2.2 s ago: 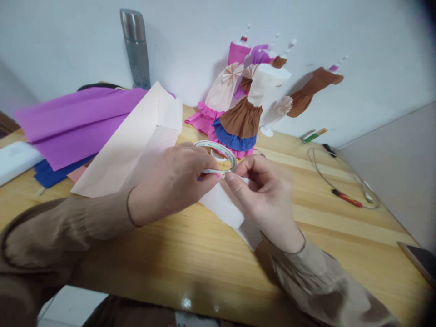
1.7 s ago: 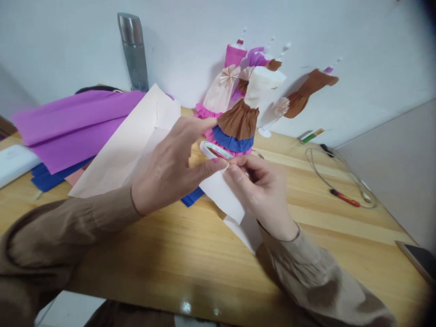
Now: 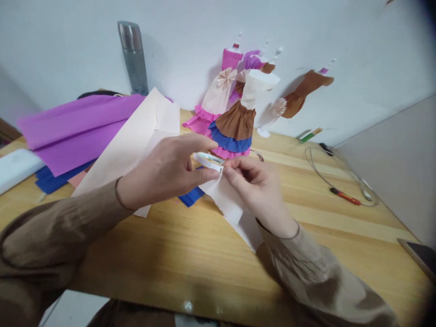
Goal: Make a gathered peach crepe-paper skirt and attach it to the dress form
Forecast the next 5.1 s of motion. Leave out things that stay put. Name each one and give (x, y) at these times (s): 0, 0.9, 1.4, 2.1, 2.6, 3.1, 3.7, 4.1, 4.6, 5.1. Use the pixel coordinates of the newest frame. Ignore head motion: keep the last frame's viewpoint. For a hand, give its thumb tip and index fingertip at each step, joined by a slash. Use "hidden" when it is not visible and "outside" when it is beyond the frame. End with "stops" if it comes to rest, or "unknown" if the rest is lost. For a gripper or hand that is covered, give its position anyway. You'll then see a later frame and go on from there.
white double-sided tape roll: (209, 161) (202, 146) (200, 146) (202, 151) (202, 151) (205, 152) (205, 153) (206, 153) (208, 156) (209, 156)
peach crepe-paper strip: (232, 204) (233, 210) (234, 202) (234, 208) (234, 206) (233, 199) (230, 197) (229, 196) (233, 207) (236, 203)
left hand: (215, 170)/(214, 156) (205, 166)/(198, 172) (204, 164)/(196, 172) (208, 169)/(195, 178) (208, 170)/(198, 177) (210, 172)/(203, 177) (211, 173)/(205, 178) (211, 173)/(204, 179) (212, 177)/(206, 182) (211, 173)/(203, 179)
right hand: (225, 170)/(224, 179) (214, 178)/(224, 163) (224, 174)/(227, 177) (219, 180)/(213, 181) (219, 179)/(222, 183) (222, 178)/(220, 176) (220, 178)/(217, 177) (223, 177)/(226, 184) (221, 176)/(230, 186) (223, 176)/(234, 185)

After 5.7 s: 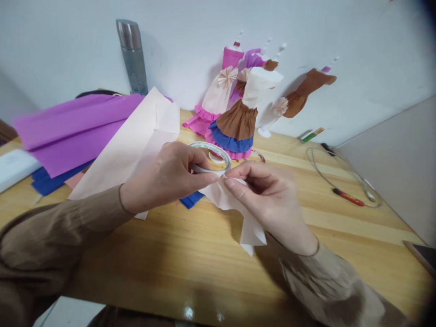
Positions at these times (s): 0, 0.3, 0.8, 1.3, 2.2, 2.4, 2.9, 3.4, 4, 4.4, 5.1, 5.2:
white double-sided tape roll: (210, 158) (211, 159) (209, 160) (222, 146) (225, 143) (223, 145) (205, 173) (210, 169) (210, 165) (207, 164) (201, 158) (203, 159)
peach crepe-paper strip: (236, 204) (238, 206) (237, 211) (242, 192) (242, 185) (241, 187) (223, 209) (219, 204) (229, 197) (222, 207) (227, 198) (227, 199)
left hand: (212, 175)/(205, 182) (216, 176)/(206, 183) (215, 180)/(205, 186) (216, 152)/(210, 169) (223, 180)/(211, 183) (224, 203)/(213, 203) (209, 182)/(209, 180) (201, 180)/(196, 183) (207, 180)/(199, 186) (206, 179)/(199, 186) (203, 177)/(194, 181) (204, 178)/(194, 182)
right hand: (225, 180)/(227, 187) (224, 180)/(230, 187) (218, 181)/(225, 178) (235, 160)/(238, 165) (238, 157)/(241, 163) (236, 158)/(240, 164) (214, 183)/(216, 187) (215, 187)/(214, 163) (221, 178)/(229, 183) (216, 185)/(223, 191) (221, 178)/(223, 183) (221, 178)/(222, 185)

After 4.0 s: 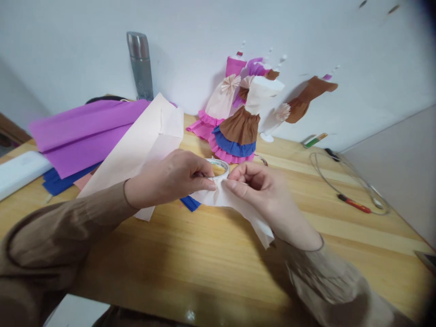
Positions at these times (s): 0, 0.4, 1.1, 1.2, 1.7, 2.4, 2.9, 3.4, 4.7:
white double-sided tape roll: (214, 169) (211, 168) (206, 162) (207, 162) (208, 164) (209, 164) (210, 165) (212, 169) (214, 172)
peach crepe-paper strip: (232, 200) (226, 210) (230, 201) (230, 202) (229, 210) (232, 205) (232, 207) (230, 201) (229, 203)
left hand: (211, 183)/(203, 188) (210, 182)/(203, 189) (207, 180)/(198, 184) (208, 181)/(198, 185) (210, 182)/(194, 187) (209, 183)/(194, 189) (209, 186)/(196, 192) (211, 185)/(197, 192) (213, 187)/(204, 198)
right hand: (225, 181)/(233, 187) (220, 188)/(226, 194) (224, 181)/(227, 187) (225, 181)/(225, 188) (224, 186)/(222, 194) (226, 183)/(233, 191) stops

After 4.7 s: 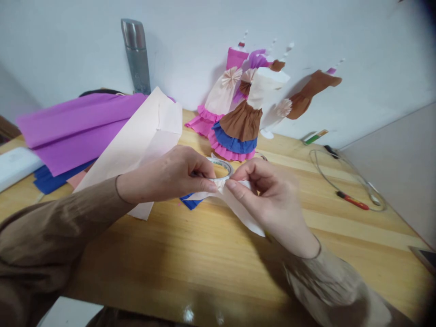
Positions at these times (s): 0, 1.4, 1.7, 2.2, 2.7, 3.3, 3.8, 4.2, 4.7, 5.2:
left hand: (213, 185)/(204, 196) (205, 185)/(198, 193) (207, 184)/(192, 192) (209, 178)/(190, 184) (211, 176)/(189, 183) (208, 176)/(197, 185) (209, 176)/(200, 185) (209, 178)/(199, 187) (210, 182)/(199, 189) (207, 182)/(200, 191)
right hand: (228, 181)/(237, 188) (226, 187)/(232, 190) (225, 185)/(228, 195) (228, 182)/(230, 192) (226, 181)/(229, 189) (225, 177)/(226, 184) (226, 176)/(226, 183) (225, 177)/(226, 185) (223, 177)/(231, 187) (227, 184)/(234, 190)

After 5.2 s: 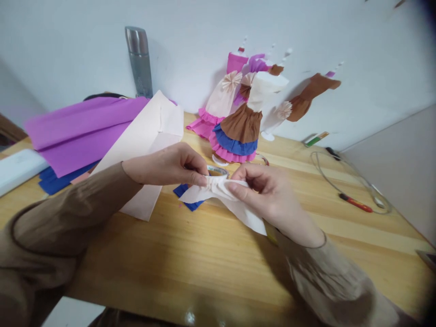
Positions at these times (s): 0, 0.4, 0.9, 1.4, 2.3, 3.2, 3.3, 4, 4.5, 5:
white double-sided tape roll: (213, 173) (213, 174) (222, 142) (219, 145) (216, 149) (215, 183) (218, 179) (204, 162) (207, 170) (206, 173)
peach crepe-paper strip: (229, 199) (226, 196) (233, 173) (230, 175) (229, 180) (219, 207) (221, 201) (206, 193) (206, 198) (204, 201)
left hand: (208, 183)/(201, 192) (215, 171)/(217, 169) (230, 176)/(226, 178) (222, 160)/(212, 174) (211, 160)/(207, 165) (213, 190)/(193, 193) (213, 186)/(193, 191) (196, 166)/(174, 172) (197, 169)/(176, 173) (195, 174)/(176, 174)
right hand: (228, 185)/(235, 191) (223, 183)/(226, 188) (238, 162)/(240, 170) (233, 162)/(236, 168) (230, 164)/(231, 171) (223, 188)/(217, 185) (228, 189)/(219, 178) (206, 232)/(200, 244) (210, 214)/(212, 243) (186, 265)/(203, 277)

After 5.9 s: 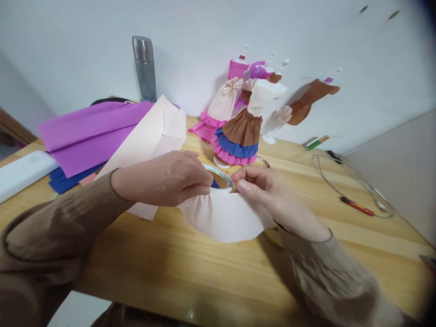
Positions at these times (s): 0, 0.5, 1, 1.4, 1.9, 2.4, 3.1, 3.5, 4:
peach crepe-paper strip: (225, 215) (228, 211) (228, 201) (228, 202) (228, 203) (228, 202) (221, 198) stops
left hand: (208, 186)/(191, 196) (210, 188)/(196, 196) (213, 180)/(197, 188) (214, 179)/(199, 187) (216, 181)/(198, 189) (217, 183)/(199, 191) (209, 176)/(191, 184) (206, 179)/(190, 184) (206, 180)/(190, 187)
right hand: (230, 184)/(234, 188) (228, 187)/(240, 196) (228, 188)/(234, 197) (224, 192)/(227, 198) (226, 188)/(227, 195) (225, 186)/(235, 196) (223, 190)/(233, 197) (222, 193)/(230, 198) (227, 192)/(232, 198)

